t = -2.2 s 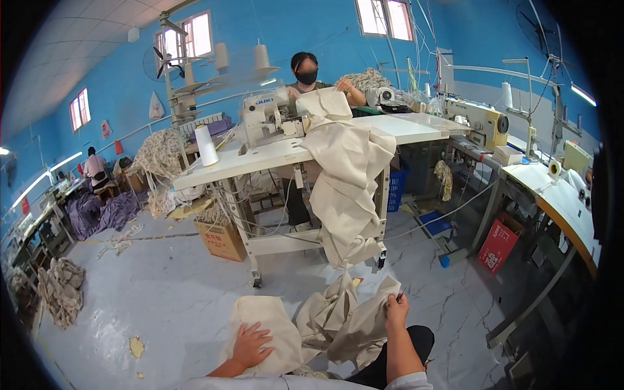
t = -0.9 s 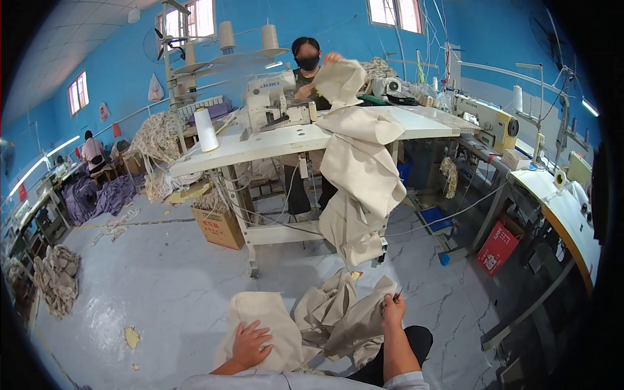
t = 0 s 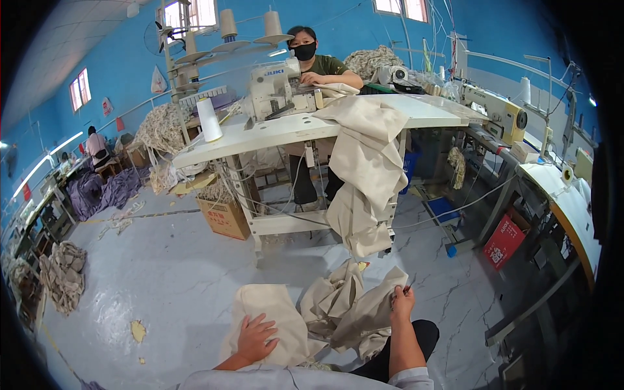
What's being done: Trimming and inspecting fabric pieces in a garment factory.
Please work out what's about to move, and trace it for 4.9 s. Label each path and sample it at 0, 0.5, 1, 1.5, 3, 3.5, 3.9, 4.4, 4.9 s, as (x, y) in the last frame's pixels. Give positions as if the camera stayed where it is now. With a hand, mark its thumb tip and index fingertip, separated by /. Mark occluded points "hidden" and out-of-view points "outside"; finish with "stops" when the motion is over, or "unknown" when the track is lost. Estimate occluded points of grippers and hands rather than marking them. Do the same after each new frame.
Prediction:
black thread snips: (407, 289) (406, 290) (420, 279) (445, 263) hidden (349, 346) (349, 347) (448, 382) (463, 328)
beige sewn fabric piece: (371, 310) (370, 311) (380, 300) (395, 285) (405, 342) (400, 346) (404, 346) (411, 347) (431, 345)
left hand: (277, 341)/(276, 333) (277, 342)/(275, 334) (276, 339)/(275, 327) (360, 325)/(355, 305) (352, 334)/(356, 336) (347, 341)/(354, 336) (346, 345)/(354, 339) (373, 351)/(379, 329) (435, 317)/(439, 307)
right hand: (397, 287)/(399, 287) (396, 287)/(398, 288) (409, 277)/(411, 279) (446, 233)/(446, 242) (389, 356)/(371, 361) (353, 349)/(346, 353) (351, 350)/(348, 354) (426, 378)/(448, 365) (433, 329)/(449, 314)

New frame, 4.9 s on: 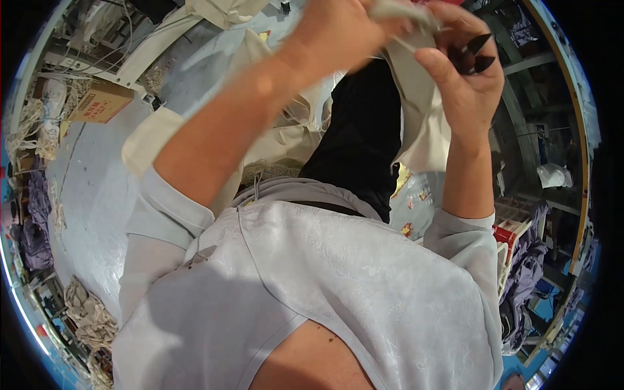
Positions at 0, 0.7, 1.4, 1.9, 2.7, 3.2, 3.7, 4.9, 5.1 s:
black thread snips: (471, 56) (263, 102) (296, 32) (245, 147) outside (199, 145) (101, 1) (181, 98) hidden
beige sewn fabric piece: (421, 88) (188, 56) (121, 76) (137, 191) (107, 148) (127, 170) hidden (157, 204) (217, 34)
right hand: (413, 56)/(432, 27) (211, 143)/(250, 69) (260, 54)/(263, 5) (226, 170)/(218, 154) outside (186, 157)/(186, 140) (91, 40)/(96, 25) (173, 114)/(171, 106) outside

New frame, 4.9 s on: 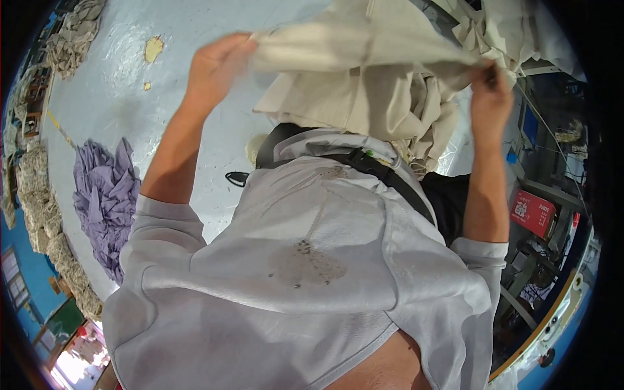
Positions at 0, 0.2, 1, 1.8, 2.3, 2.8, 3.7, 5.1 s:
black thread snips: (490, 78) hidden (557, 162) (530, 135) (583, 145) hidden (567, 76) hidden
beige sewn fabric piece: (366, 47) (507, 82) (489, 161) (551, 98) (444, 172) (553, 111) (446, 20) (379, 48)
stack of beige fabric pieces: (341, 97) (341, 97) (392, 41) outside (374, 76) (396, 79) (396, 79) hidden
left hand: (251, 52)/(259, 46) (303, 1)/outside outside outside (276, 113)/(285, 102) (328, 41)/(340, 27) unknown

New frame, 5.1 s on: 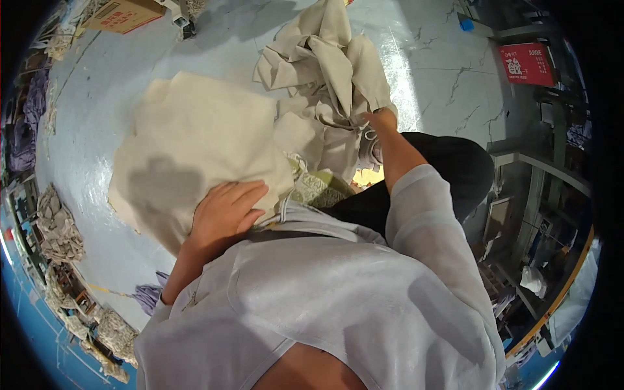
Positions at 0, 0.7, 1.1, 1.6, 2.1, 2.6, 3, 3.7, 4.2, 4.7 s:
black thread snips: hidden hidden (379, 80) (522, 33) hidden (515, 235) (484, 175) hidden hidden hidden
beige sewn fabric piece: (356, 83) (356, 80) (345, 73) (424, 19) (492, 157) (452, 183) (425, 178) (569, 215) (535, 208) hidden
left hand: (258, 213)/(262, 189) (266, 216)/(268, 192) (283, 206)/(292, 182) (324, 120)/(318, 89) (380, 108)/(368, 58) (383, 147)/(385, 117) (383, 135)/(378, 128) (471, 149)/(472, 117) (448, 139)/(445, 136) unknown
right hand: (364, 116)/(373, 118) (357, 114)/(359, 111) (371, 84)/(371, 85) (508, 7)/(511, 3) unknown

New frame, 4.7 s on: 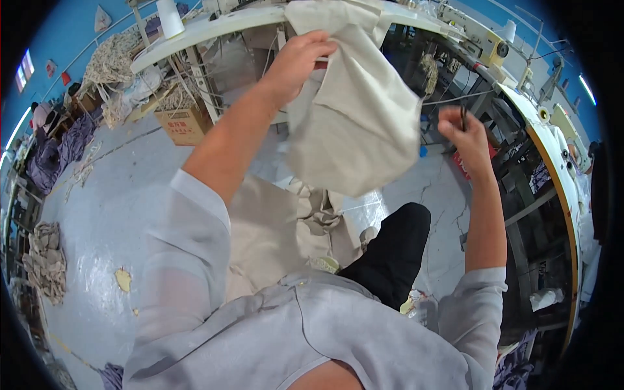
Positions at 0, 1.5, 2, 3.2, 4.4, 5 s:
black thread snips: (463, 119) (314, 266) (311, 262) hidden (347, 187) (334, 212)
beige sewn fabric piece: (356, 117) (231, 247) (235, 247) (252, 227) stops
beige sewn fabric piece: hidden (306, 209) (306, 209) (326, 236) (319, 206) (320, 228)
left hand: (334, 46)/(341, 48) (207, 312)/(210, 309) (220, 319)/(221, 315) (269, 277)/(270, 267) (287, 239)/(277, 206) (261, 333)/(286, 176)
right hand: (438, 119)/(440, 108) (312, 265)/(301, 265) (312, 260)/(303, 261) (344, 226)/(353, 220) (335, 189)/(331, 189) (329, 214)/(328, 216)

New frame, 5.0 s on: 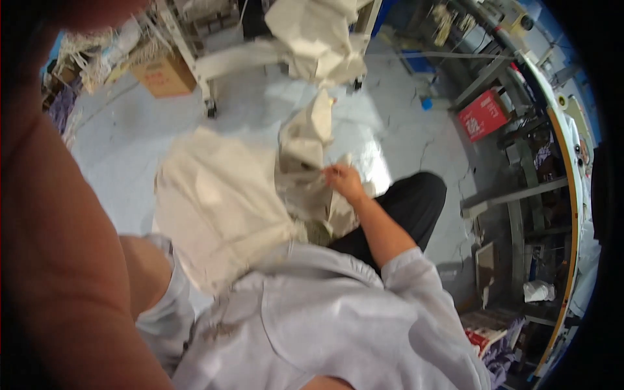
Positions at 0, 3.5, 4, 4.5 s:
black thread snips: (331, 170) hidden (325, 170) (310, 161)
beige sewn fabric piece: (314, 190) (313, 189) (327, 182) (308, 184)
right hand: (326, 172)/(324, 174) (321, 175)/(323, 177) (319, 173)/(321, 173) (318, 166)/(315, 162)

